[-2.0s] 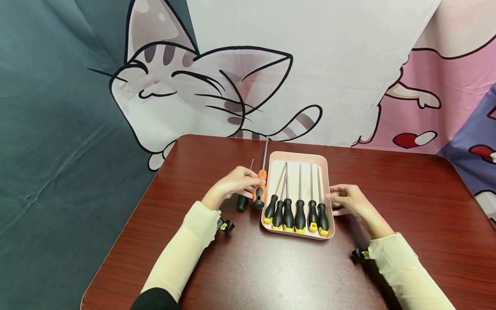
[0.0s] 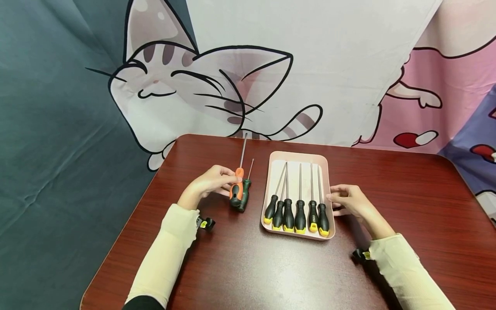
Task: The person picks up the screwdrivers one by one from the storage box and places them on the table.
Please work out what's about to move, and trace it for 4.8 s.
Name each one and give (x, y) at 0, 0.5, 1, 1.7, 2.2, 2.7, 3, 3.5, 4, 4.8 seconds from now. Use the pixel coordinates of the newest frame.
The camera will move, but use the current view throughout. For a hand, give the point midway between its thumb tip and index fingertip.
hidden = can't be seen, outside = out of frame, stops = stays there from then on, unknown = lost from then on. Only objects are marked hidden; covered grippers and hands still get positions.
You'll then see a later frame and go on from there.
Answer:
orange and black screwdriver: (239, 177) (232, 176) (228, 176) (222, 177) (221, 178) (221, 180) stops
left hand: (239, 181) (232, 181) (227, 182) (221, 182) (220, 183) (219, 185) stops

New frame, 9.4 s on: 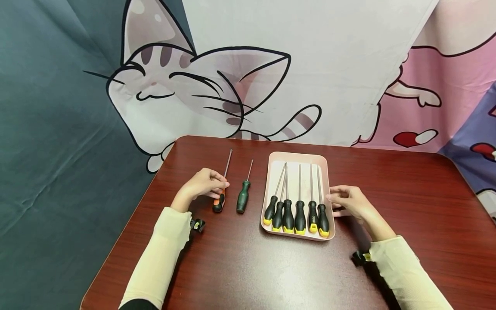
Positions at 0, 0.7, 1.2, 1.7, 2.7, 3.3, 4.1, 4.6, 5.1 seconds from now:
left hand: (226, 185) (242, 184) (256, 186) (271, 188) (297, 197) (302, 202) (305, 206) stops

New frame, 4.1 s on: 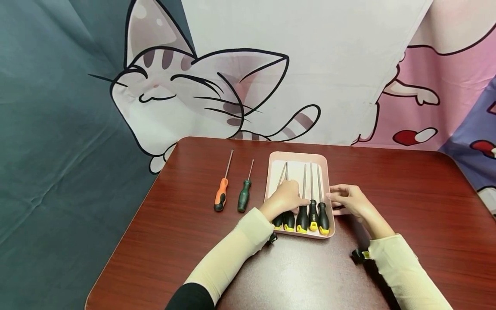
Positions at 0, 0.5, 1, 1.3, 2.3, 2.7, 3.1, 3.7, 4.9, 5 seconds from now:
black and yellow screwdriver: (303, 203) (304, 203) (304, 203) (303, 203) (301, 198) (300, 195) (298, 190) (295, 185) (271, 175) (270, 175)
left hand: (305, 204) (306, 206) (306, 206) (306, 207) (302, 202) (302, 199) (301, 194) (297, 188) (272, 176) (270, 176)

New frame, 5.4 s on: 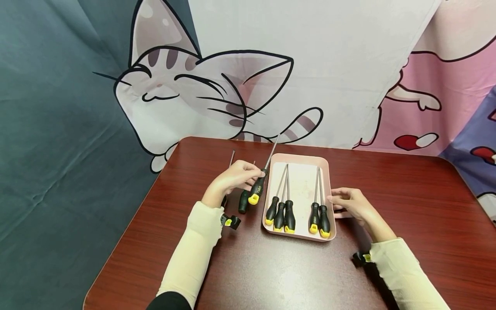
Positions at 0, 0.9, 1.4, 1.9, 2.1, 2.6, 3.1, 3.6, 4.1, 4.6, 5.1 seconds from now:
black and yellow screwdriver: (262, 174) (246, 172) (234, 172) (221, 172) (217, 172) (208, 172) (203, 174) (201, 175) (202, 178) stops
left hand: (263, 175) (245, 173) (233, 173) (220, 173) (216, 173) (206, 172) (200, 174) (198, 175) (200, 178) stops

